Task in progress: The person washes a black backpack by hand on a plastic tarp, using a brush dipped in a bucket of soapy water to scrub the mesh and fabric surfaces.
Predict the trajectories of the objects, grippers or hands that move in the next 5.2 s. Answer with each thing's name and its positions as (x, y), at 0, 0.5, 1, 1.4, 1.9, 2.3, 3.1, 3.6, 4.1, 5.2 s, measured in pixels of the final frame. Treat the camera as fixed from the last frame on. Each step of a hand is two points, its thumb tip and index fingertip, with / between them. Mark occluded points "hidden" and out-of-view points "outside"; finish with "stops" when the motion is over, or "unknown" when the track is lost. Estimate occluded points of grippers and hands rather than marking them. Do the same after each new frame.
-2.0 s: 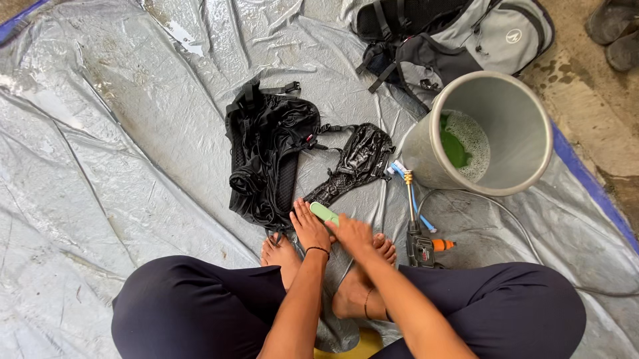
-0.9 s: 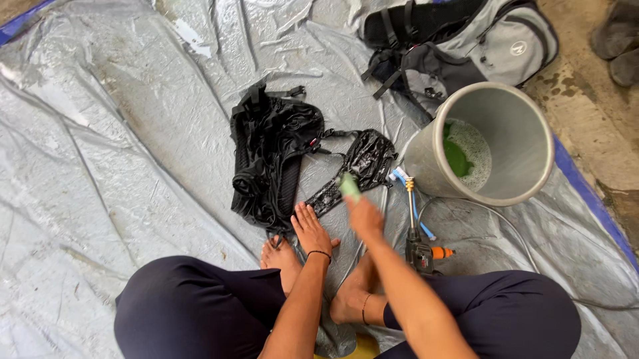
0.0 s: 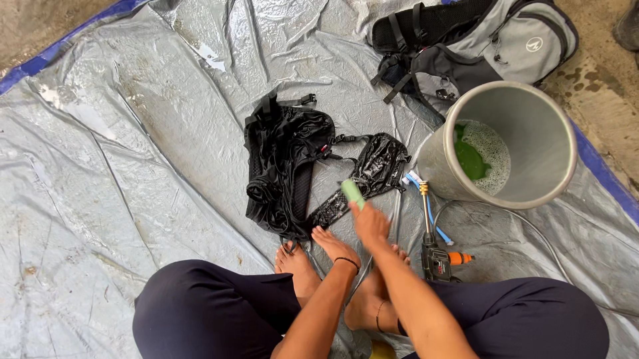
light green scrub brush: (353, 194) (344, 202) (339, 210) (361, 197) (345, 213) (354, 204) (369, 200) (352, 192) (353, 194) (362, 205)
left hand: (351, 245)/(329, 232) (349, 252)/(331, 229) (353, 256)/(329, 229) (346, 249)/(328, 228) (340, 244)/(329, 230) (340, 244)/(329, 230) (358, 201)/(349, 198) (344, 180)/(345, 186) (335, 190)/(340, 189) (359, 226)/(353, 209)
right hand: (348, 204)/(360, 216) (340, 213)/(355, 217) (336, 221)/(355, 225) (356, 209)/(373, 216) (342, 224)/(358, 230) (352, 216)/(366, 224) (369, 206)/(369, 225) (347, 201)/(352, 218) (354, 199)/(361, 216) (367, 207)/(381, 223)

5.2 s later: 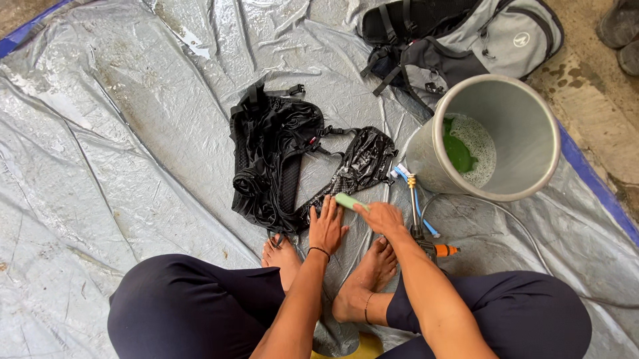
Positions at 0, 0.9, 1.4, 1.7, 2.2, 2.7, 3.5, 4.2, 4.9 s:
light green scrub brush: (350, 202) (330, 209) (356, 189) (352, 191) (324, 205) (342, 203) (373, 177) (412, 143) (349, 191)
left hand: (348, 224)/(341, 206) (351, 242)/(334, 216) (349, 243)/(342, 206) (324, 203)/(328, 197) (314, 205)/(311, 195) (326, 205)/(313, 198) (341, 196)/(344, 187) (325, 199)/(324, 191) (352, 227)/(339, 198)
right hand: (356, 205)/(369, 221) (332, 211)/(352, 216) (356, 195)/(369, 209) (351, 201)/(361, 217) (324, 213)/(339, 224) (338, 217)/(354, 222) (458, 146)/(466, 150) (416, 147)/(444, 147) (347, 201)/(365, 204)

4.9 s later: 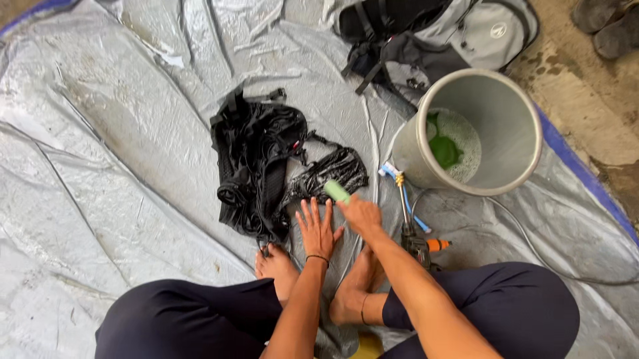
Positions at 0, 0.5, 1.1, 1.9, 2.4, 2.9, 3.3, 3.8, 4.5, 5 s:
light green scrub brush: (337, 192) (339, 190) (327, 191) (314, 187) (347, 160) (361, 154) (367, 158) (355, 182) (372, 179) (346, 186)
left hand: (342, 228)/(327, 200) (346, 231)/(331, 202) (344, 234)/(330, 207) (340, 230)/(331, 207) (347, 234)/(335, 200) (350, 237)/(337, 200) (354, 237)/(338, 200) (353, 236)/(334, 200) (341, 227)/(329, 194) (339, 224)/(324, 197)
right hand: (336, 203)/(355, 204) (339, 198)/(359, 202) (324, 204)/(343, 203) (315, 203)/(331, 195) (350, 172)/(367, 177) (357, 160)/(371, 171) (363, 167)/(383, 175) (350, 195)/(363, 203) (364, 189)/(374, 203) (337, 202)/(350, 212)

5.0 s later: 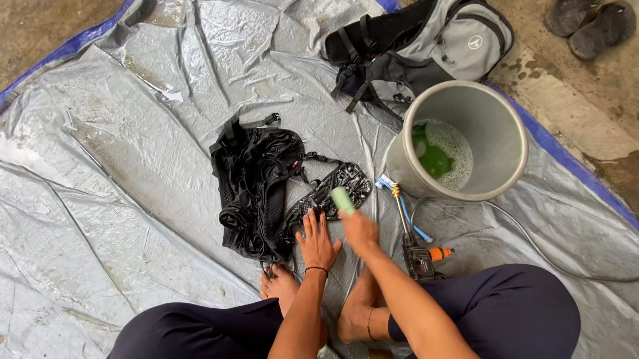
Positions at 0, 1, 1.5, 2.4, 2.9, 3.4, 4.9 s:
light green scrub brush: (343, 201) (324, 208) (331, 196) (349, 205) (357, 178) (353, 179) (337, 191)
left hand: (339, 240)/(322, 214) (342, 246)/(324, 219) (345, 246)/(325, 216) (327, 228)/(325, 228) (330, 227)/(321, 211) (340, 210)/(335, 215) (317, 208)/(320, 207)
right hand: (336, 217)/(349, 226) (322, 221)/(345, 216) (335, 208)/(356, 201) (351, 217)/(372, 215) (357, 188)/(374, 192) (349, 189)/(364, 200) (334, 204)/(350, 211)

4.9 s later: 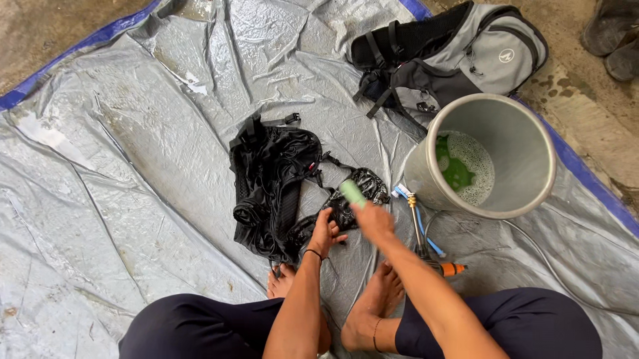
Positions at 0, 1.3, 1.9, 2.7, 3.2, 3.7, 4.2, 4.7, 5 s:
light green scrub brush: (353, 194) (378, 211) (381, 203) (358, 218) (375, 194) (382, 194) (363, 186) (337, 215) (346, 209)
left hand: (333, 210)/(335, 210) (331, 203)/(329, 211) (350, 222)/(337, 222) (331, 216)/(335, 223) (338, 222)/(338, 221) stops
right hand: (350, 208)/(365, 216) (372, 219)/(386, 233) (369, 214)/(384, 224) (356, 234)/(373, 234) (369, 209)/(385, 217) (373, 202)/(388, 216) (359, 203)/(376, 207) (339, 229)/(357, 224) (340, 224)/(356, 228)

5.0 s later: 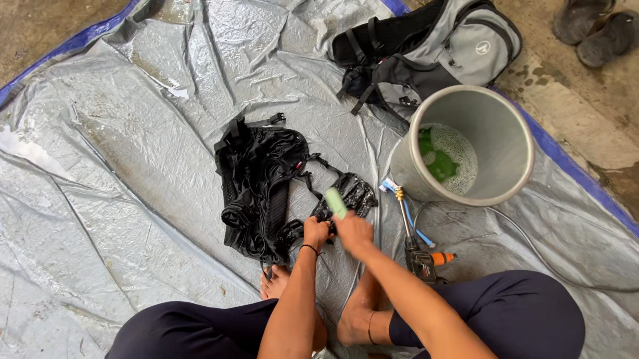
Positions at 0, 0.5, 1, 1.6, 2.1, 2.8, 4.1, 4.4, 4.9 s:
light green scrub brush: (336, 203) (340, 225) (335, 213) (367, 176) (361, 199) (378, 198) (464, 124) (465, 129) (465, 139)
left hand: (330, 219)/(328, 219) (327, 218)/(326, 218) (327, 218)/(327, 218) (304, 204)/(315, 225) (314, 204)/(321, 220) (334, 204)/(328, 205) (327, 216)/(318, 219) (356, 203)/(348, 207) (325, 212)/(313, 210)
right hand: (331, 219)/(348, 223) (335, 238)/(351, 245) (336, 226)/(355, 226) (362, 185)/(377, 194) (359, 209)/(377, 215) (358, 208)/(376, 220) (479, 137)/(483, 153) (457, 187)/(454, 188) (491, 146)/(490, 160)

